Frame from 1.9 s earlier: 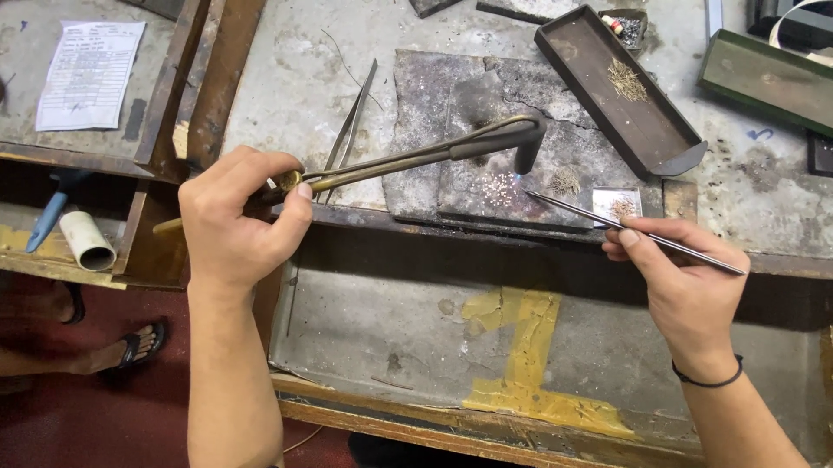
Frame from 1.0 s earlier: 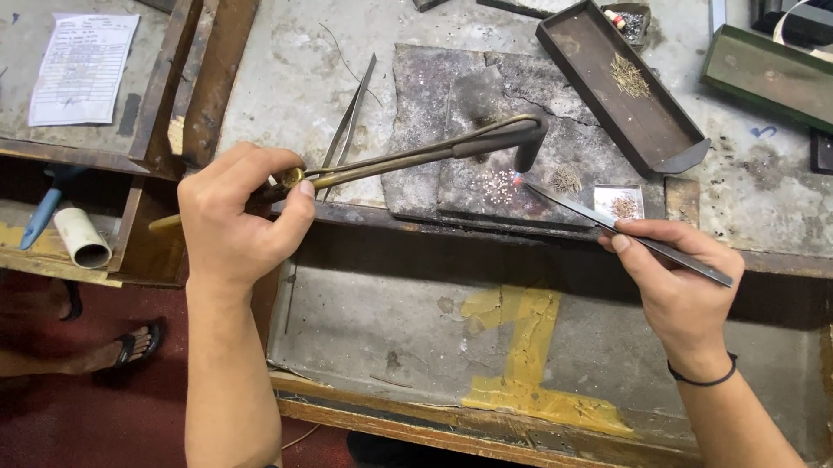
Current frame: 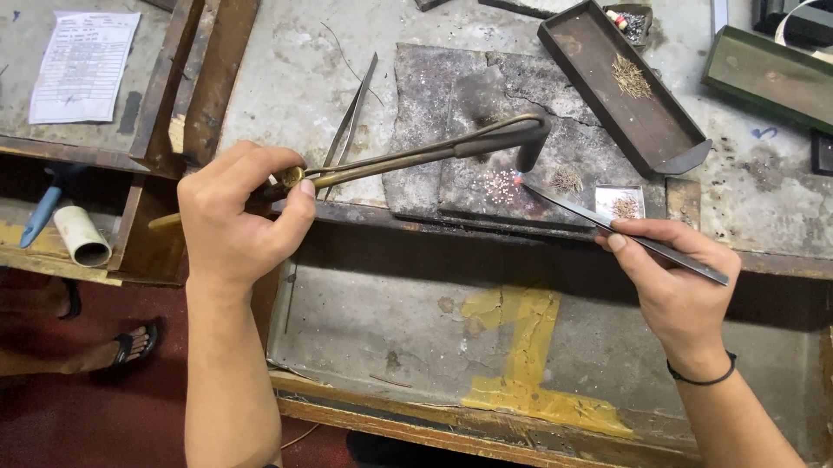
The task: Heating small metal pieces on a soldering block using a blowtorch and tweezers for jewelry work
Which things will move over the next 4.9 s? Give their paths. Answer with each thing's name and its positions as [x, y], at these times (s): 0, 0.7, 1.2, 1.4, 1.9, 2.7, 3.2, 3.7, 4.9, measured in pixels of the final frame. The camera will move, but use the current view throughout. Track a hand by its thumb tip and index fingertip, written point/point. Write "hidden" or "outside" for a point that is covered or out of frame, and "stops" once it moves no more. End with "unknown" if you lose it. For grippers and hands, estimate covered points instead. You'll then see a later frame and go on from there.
brass blowtorch: [397, 160] [395, 137] [394, 135] [396, 137] [398, 141] [399, 142] [402, 146] [405, 149] [375, 101]
long steel tweezers: [625, 233] [766, 252] [772, 244] [724, 261] [698, 257] [672, 273] [650, 256] [644, 256] [576, 269]
left hand: [300, 178]/[299, 169] [280, 169]/[278, 158] [283, 171]/[278, 160] [283, 172]/[279, 159] [284, 172]/[280, 159] [286, 172]/[282, 159] [286, 172]/[284, 165] [290, 175]/[288, 165] [270, 122]/[267, 114]
right hand: [612, 234]/[616, 224] [756, 249]/[760, 243] [760, 240]/[766, 233] [691, 249]/[710, 242] [679, 250]/[693, 252] [653, 260]/[666, 263] [638, 254]/[652, 248] [630, 251]/[642, 249] [571, 268]/[582, 263]

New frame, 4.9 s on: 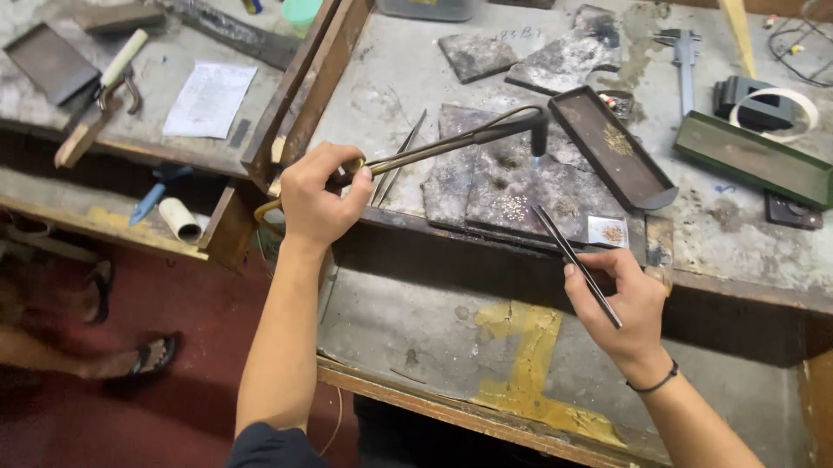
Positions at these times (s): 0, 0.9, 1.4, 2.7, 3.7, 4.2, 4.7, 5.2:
brass blowtorch: [427, 151] [427, 174] [434, 177] [429, 201] stops
long steel tweezers: [578, 266] [616, 243] [616, 251] [630, 255] [620, 260] stops
left hand: [365, 165]/[363, 161] [360, 200]/[363, 192] [368, 198]/[370, 192] [371, 203]/[367, 200] stops
right hand: [574, 266]/[582, 261] [608, 249]/[607, 243] [608, 259]/[606, 249] [622, 261]/[623, 250] [613, 261]/[617, 253] stops

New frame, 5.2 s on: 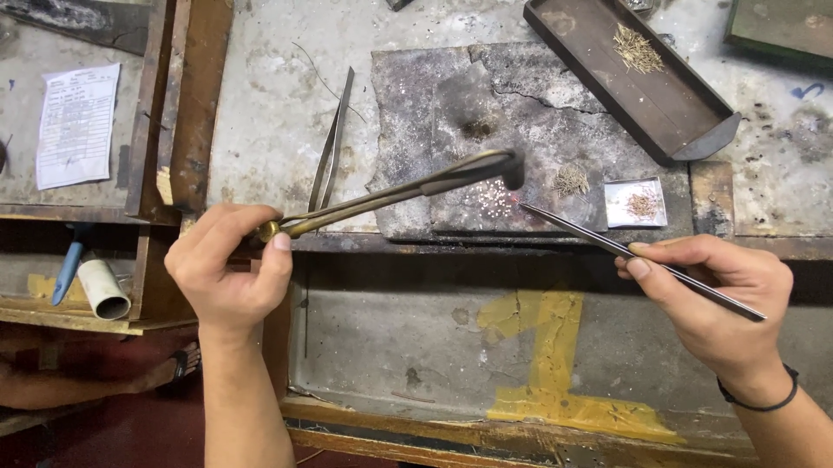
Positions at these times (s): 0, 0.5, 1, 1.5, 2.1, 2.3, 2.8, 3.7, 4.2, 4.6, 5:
brass blowtorch: [376, 200] [356, 193] [354, 197] [355, 201] [360, 204] [360, 204] [360, 194] [351, 174] [354, 175] [355, 177] [363, 184]
long steel tweezers: [642, 261] [787, 254] [782, 254] [750, 270] [723, 269] [725, 269] [704, 272] [626, 239] [622, 244] [650, 267] [651, 242]
left hand: [279, 230]/[274, 217] [262, 235]/[261, 217] [261, 238]/[257, 220] [261, 240]/[254, 219] [263, 240]/[259, 222] [264, 241]/[258, 223] [263, 233]/[262, 216] [250, 230]/[248, 214] [254, 230]/[250, 216] [255, 229]/[251, 215] [261, 232]/[260, 220]
right hand: [631, 264]/[638, 251] [796, 258]/[808, 249] [779, 254]/[788, 245] [725, 263]/[752, 258] [704, 264]/[729, 256] [703, 261]/[729, 254] [673, 272]/[698, 262] [614, 239]/[629, 241] [608, 246]/[627, 241] [638, 267]/[654, 263] [638, 244]/[654, 239]

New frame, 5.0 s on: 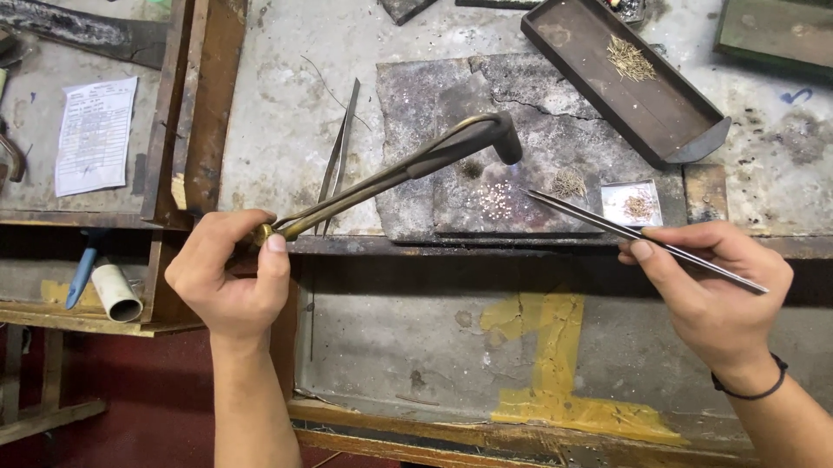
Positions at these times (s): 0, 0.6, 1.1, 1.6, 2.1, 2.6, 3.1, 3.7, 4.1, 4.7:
brass blowtorch: [368, 187] [390, 211] [390, 212] [390, 211] [385, 207] [363, 193] [364, 195] stops
long steel tweezers: [646, 241] [676, 256] [665, 255] [656, 257] [658, 258] [776, 242] [771, 235] [641, 280] [642, 265] [628, 264]
left hand: [272, 232]/[271, 222] [296, 236]/[291, 226] [297, 234]/[292, 225] [296, 236]/[293, 224] [292, 234]/[287, 223] [269, 234]/[267, 220] stops
right hand: [634, 243]/[649, 238] [666, 259]/[677, 250] [655, 261]/[667, 252] [647, 266]/[662, 253] [649, 265]/[661, 254] [797, 249]/[797, 239] [807, 243]/[806, 228] [629, 288]/[648, 276] [635, 266]/[654, 263] [618, 267]/[636, 259]

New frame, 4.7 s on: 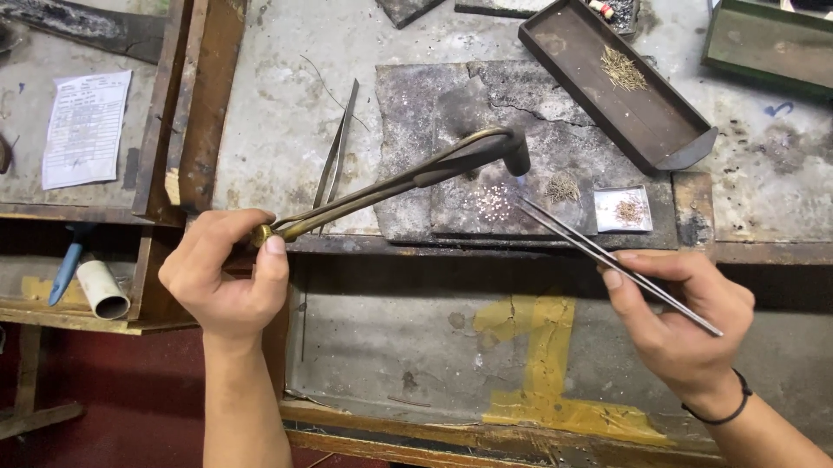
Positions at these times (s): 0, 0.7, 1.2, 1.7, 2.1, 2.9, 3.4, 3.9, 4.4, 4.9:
brass blowtorch: [371, 194] [374, 194] [373, 193] [373, 194] [375, 197] [375, 197] [377, 197] [374, 198] [377, 201] [386, 207]
long steel tweezers: [621, 266] [617, 267] [612, 266] [666, 270] [637, 265] [639, 271] [633, 264] [702, 263] [707, 264] [659, 272]
right hand: [611, 269]/[628, 262] [611, 270]/[623, 260] [605, 270]/[618, 265] [655, 268]/[670, 263] [628, 268]/[643, 263] [629, 273]/[646, 264] [628, 268]/[643, 261] [704, 265]/[721, 256] [703, 261]/[720, 258] [649, 272]/[665, 265]

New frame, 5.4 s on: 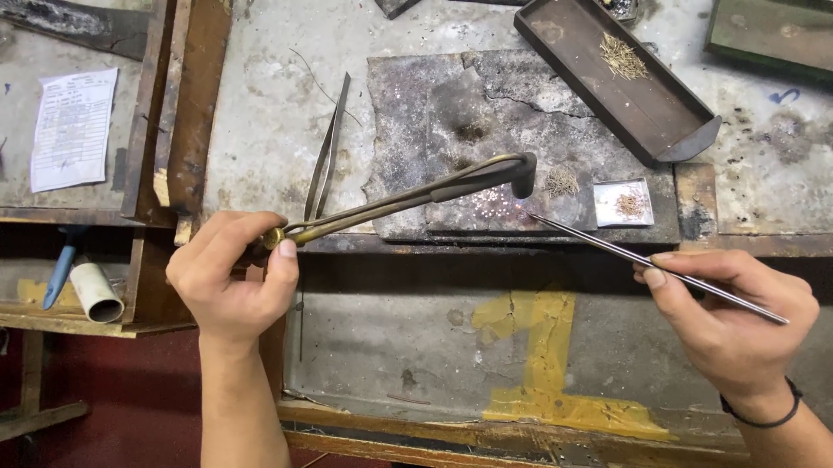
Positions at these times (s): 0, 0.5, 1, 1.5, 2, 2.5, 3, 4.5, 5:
brass blowtorch: [384, 205] [385, 206] [386, 208] [384, 206] [386, 206] [388, 207] [369, 190] [372, 193] [377, 201]
long steel tweezers: [659, 269] [655, 266] [654, 266] [655, 266] [653, 264] [652, 266] [687, 267] [700, 258] [686, 276]
right hand: [649, 268]/[665, 261] [646, 266]/[660, 258] [644, 266]/[661, 258] [645, 263]/[660, 258] [645, 265]/[659, 260] [644, 265]/[659, 259] [674, 264]/[688, 257] [690, 254]/[707, 250] [671, 272]/[689, 265]

